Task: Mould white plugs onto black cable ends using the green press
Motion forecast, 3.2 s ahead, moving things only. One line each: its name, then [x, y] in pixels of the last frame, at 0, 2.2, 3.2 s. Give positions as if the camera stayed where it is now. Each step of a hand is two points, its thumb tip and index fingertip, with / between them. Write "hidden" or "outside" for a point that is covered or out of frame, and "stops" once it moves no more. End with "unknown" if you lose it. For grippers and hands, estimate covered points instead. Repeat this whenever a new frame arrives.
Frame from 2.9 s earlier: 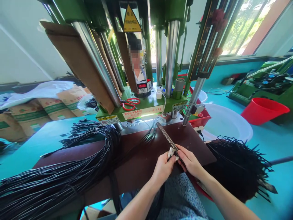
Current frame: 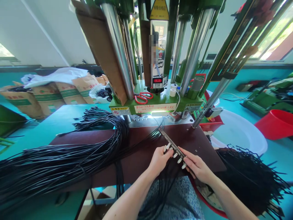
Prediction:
small bunch of black cables with pale connectors: [166, 183] [160, 193] [160, 180]

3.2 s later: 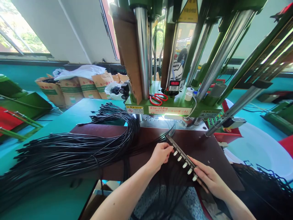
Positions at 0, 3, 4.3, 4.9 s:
metal jig bar: [184, 156] [196, 153] stops
small bunch of black cables with pale connectors: [168, 186] [188, 168] stops
left hand: [175, 146]/[173, 151] [172, 122]/[172, 121] [177, 122]/[177, 122] [177, 122]/[177, 120]
right hand: [194, 167]/[187, 157] [215, 152]/[217, 156] [210, 154]/[213, 160] [185, 118]/[183, 115]

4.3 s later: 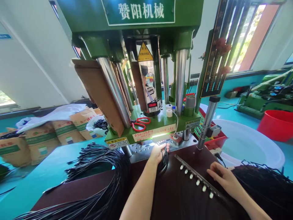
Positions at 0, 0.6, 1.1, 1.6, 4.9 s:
small bunch of moulded black cables: [164, 159] [164, 159] [163, 158] hidden [228, 193]
right hand: [208, 169]/[213, 175] [173, 138]/[170, 135] unknown

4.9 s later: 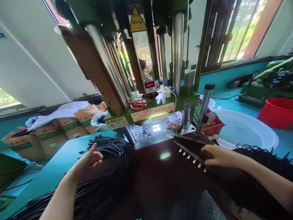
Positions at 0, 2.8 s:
small bunch of black cables with pale connectors: [185, 177] [166, 146]
right hand: [206, 159]/[202, 153] [162, 122]/[164, 122]

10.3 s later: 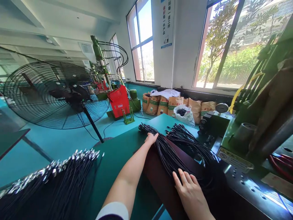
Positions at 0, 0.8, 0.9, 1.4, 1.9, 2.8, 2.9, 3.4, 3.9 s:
large bundle of black cables: [173, 158] [173, 147] stops
thick bunch of black cables with pale connectors: [69, 186] [69, 186] [69, 186] [69, 186] outside outside outside outside outside
left hand: [157, 133]/[150, 134] [149, 150]/[147, 143] [127, 176]/[127, 162] unknown
right hand: [179, 184]/[173, 173] [162, 214]/[152, 207] [164, 209]/[153, 203] [164, 203]/[156, 195] [164, 204]/[159, 194] [165, 207]/[160, 196] [165, 206]/[159, 195] [160, 212]/[158, 199] outside/[149, 207]

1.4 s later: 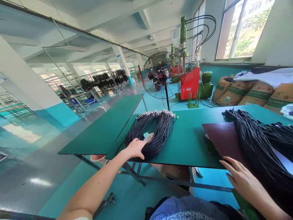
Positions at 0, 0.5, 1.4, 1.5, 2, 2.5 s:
thick bunch of black cables with pale connectors: [158, 137] [152, 125] [155, 133] [154, 126] [158, 143] [157, 143]
left hand: [145, 159]/[147, 146] [138, 131]/[141, 129] [143, 139]/[146, 136] [143, 131]/[145, 128] [144, 150]/[151, 143] [142, 147]/[151, 141]
right hand: [228, 170]/[220, 161] [227, 172]/[222, 165] [228, 174]/[223, 166] [227, 173]/[223, 165] [222, 172]/[221, 166] [214, 167]/[212, 161]

